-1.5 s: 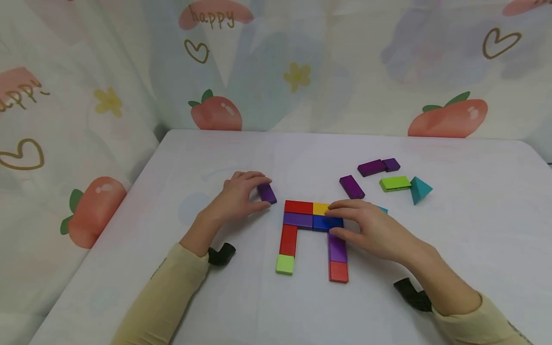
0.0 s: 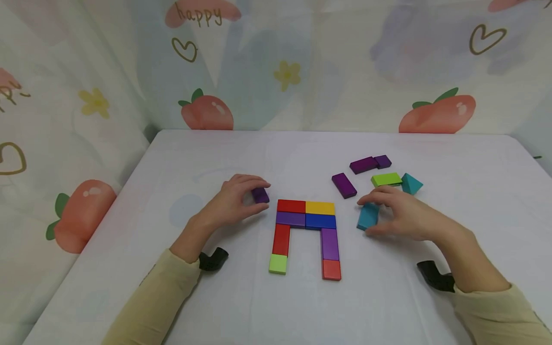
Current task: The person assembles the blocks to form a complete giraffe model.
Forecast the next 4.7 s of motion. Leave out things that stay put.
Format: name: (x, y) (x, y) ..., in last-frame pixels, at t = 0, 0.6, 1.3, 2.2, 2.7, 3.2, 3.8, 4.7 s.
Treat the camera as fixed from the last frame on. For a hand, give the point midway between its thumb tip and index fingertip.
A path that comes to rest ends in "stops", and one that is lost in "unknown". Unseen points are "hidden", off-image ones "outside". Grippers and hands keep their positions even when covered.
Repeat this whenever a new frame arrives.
teal rectangular block: (368, 217) (355, 213) (348, 207) stops
right hand: (369, 219) (359, 214) (353, 208) (353, 210) (354, 210) (357, 202) (358, 184) (346, 179)

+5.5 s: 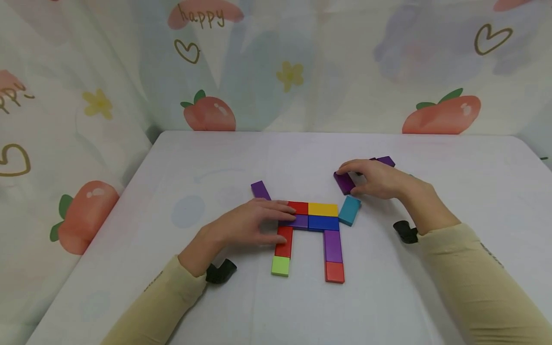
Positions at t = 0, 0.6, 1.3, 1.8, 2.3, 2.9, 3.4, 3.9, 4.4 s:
dark purple rectangular block: (345, 182) (352, 182) (356, 186) stops
right hand: (352, 184) (359, 185) (364, 182) (365, 183) (366, 184) (367, 184) (374, 172) (375, 163) (374, 164)

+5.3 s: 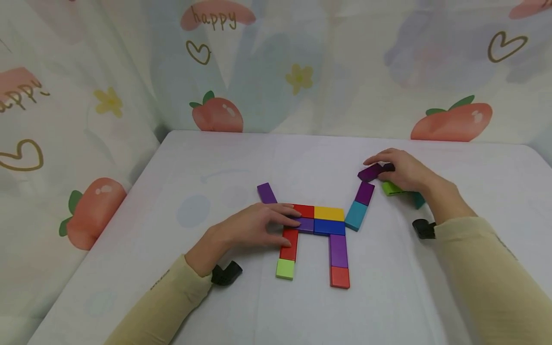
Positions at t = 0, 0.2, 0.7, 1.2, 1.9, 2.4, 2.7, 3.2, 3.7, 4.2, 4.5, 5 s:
lime green rectangular block: (393, 189) (393, 189) (393, 189) (393, 189) (393, 189) (393, 189) (393, 189) (400, 188) (398, 166) (386, 153) (379, 157) (375, 159)
right hand: (381, 169) (384, 165) (379, 167) (380, 169) (381, 170) (382, 170) (390, 169) (402, 187) (403, 167) (392, 155) (387, 157) (393, 155)

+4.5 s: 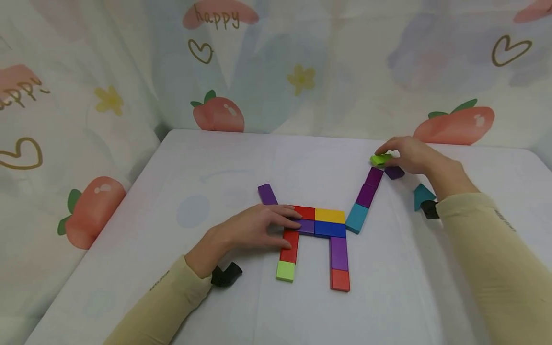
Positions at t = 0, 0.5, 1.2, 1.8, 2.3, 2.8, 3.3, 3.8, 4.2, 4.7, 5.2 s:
small purple square block: (394, 172) (394, 172) (394, 172) (394, 172) (394, 172) (394, 172) (394, 172) (394, 172) (394, 171) (394, 171) (403, 157)
right hand: (389, 159) (395, 157) (393, 156) (391, 156) (392, 157) (392, 157) (392, 158) (394, 156) (401, 164) (404, 171) (411, 158)

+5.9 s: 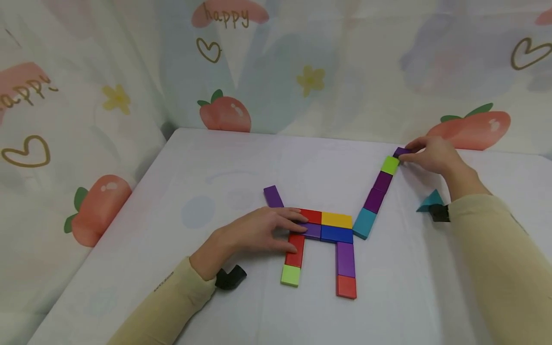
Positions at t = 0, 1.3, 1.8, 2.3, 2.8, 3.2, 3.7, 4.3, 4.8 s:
right hand: (412, 154) (409, 153) (408, 153) (407, 153) (422, 156) (431, 188) (437, 204) (443, 197) (437, 198)

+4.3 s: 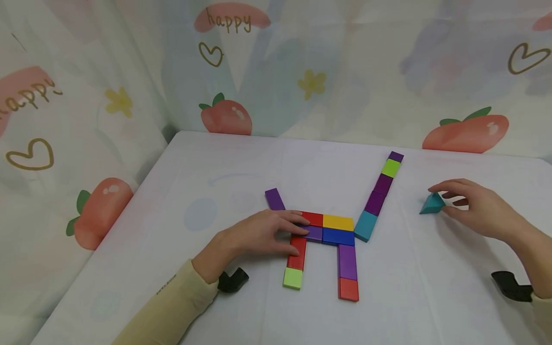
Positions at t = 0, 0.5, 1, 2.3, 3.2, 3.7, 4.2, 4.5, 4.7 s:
teal triangular block: (432, 203) (432, 200) (425, 200) (415, 166) stops
right hand: (443, 199) (437, 200) (434, 202) (424, 163) (428, 160) (408, 181) (366, 208) (352, 217) (342, 229)

